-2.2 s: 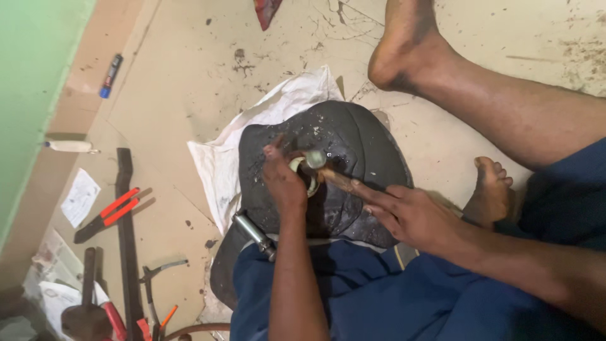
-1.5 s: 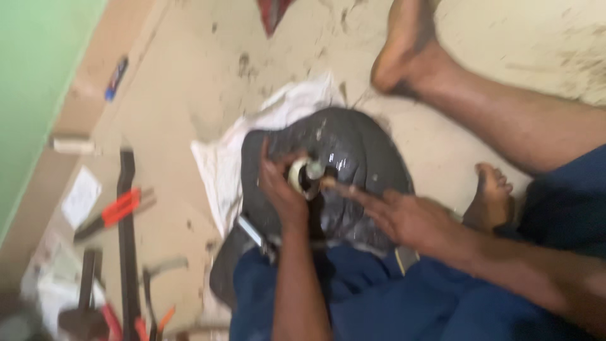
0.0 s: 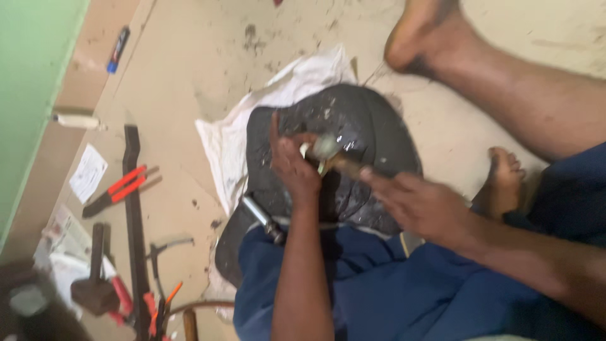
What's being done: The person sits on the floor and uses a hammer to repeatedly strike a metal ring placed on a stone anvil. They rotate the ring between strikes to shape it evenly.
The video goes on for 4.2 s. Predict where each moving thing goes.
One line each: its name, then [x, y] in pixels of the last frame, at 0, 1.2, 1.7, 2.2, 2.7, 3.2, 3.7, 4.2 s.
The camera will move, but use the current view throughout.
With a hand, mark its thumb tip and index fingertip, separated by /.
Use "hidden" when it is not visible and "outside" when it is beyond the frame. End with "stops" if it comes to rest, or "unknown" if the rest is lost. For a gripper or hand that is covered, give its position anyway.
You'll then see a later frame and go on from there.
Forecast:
wooden-handled ball-peen hammer: [365, 174] [358, 185] [359, 186] [363, 194] [387, 177] [378, 225] [364, 251] [364, 251]
silver metal ring: [315, 158] [311, 169] [311, 167] [319, 175] [311, 163] [357, 274] outside outside
left hand: [283, 147]/[279, 125] [284, 151]/[306, 137] [275, 130]/[295, 115] [309, 150]/[300, 133] [268, 154]/[274, 132] [293, 235]/[335, 209] [345, 302]/[378, 274] outside/[404, 337]
right hand: [377, 205]/[360, 175] [379, 204]/[361, 174] [381, 207]/[362, 179] [378, 211]/[363, 182] [402, 210]/[390, 177] [406, 278]/[379, 269] outside outside

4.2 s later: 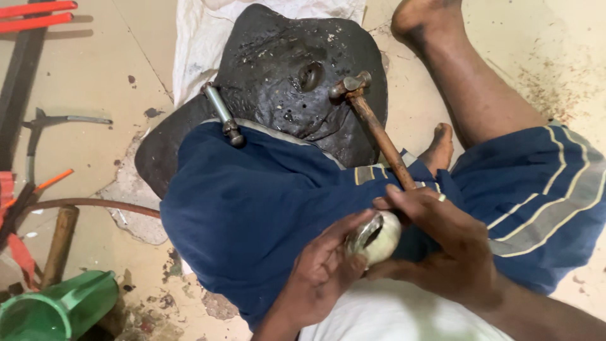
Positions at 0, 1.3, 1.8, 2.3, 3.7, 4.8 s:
silver metal ring: [374, 238] [358, 222] [362, 235] [357, 236] [353, 223] [231, 328]
left hand: [360, 249]/[370, 215] [325, 212]/[353, 205] [346, 217]/[352, 192] [367, 268]/[347, 199] [355, 265]/[331, 199] [188, 298]/[241, 291]
right hand: [375, 276]/[390, 196] [384, 228]/[370, 198] [374, 258]/[356, 203] [378, 246]/[355, 204] [387, 244]/[371, 194] [388, 133]/[390, 85]

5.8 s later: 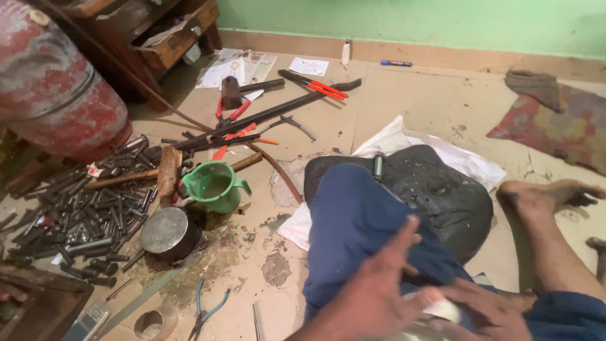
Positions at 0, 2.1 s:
left hand: [428, 285]/[393, 214] [362, 178]/[352, 162]

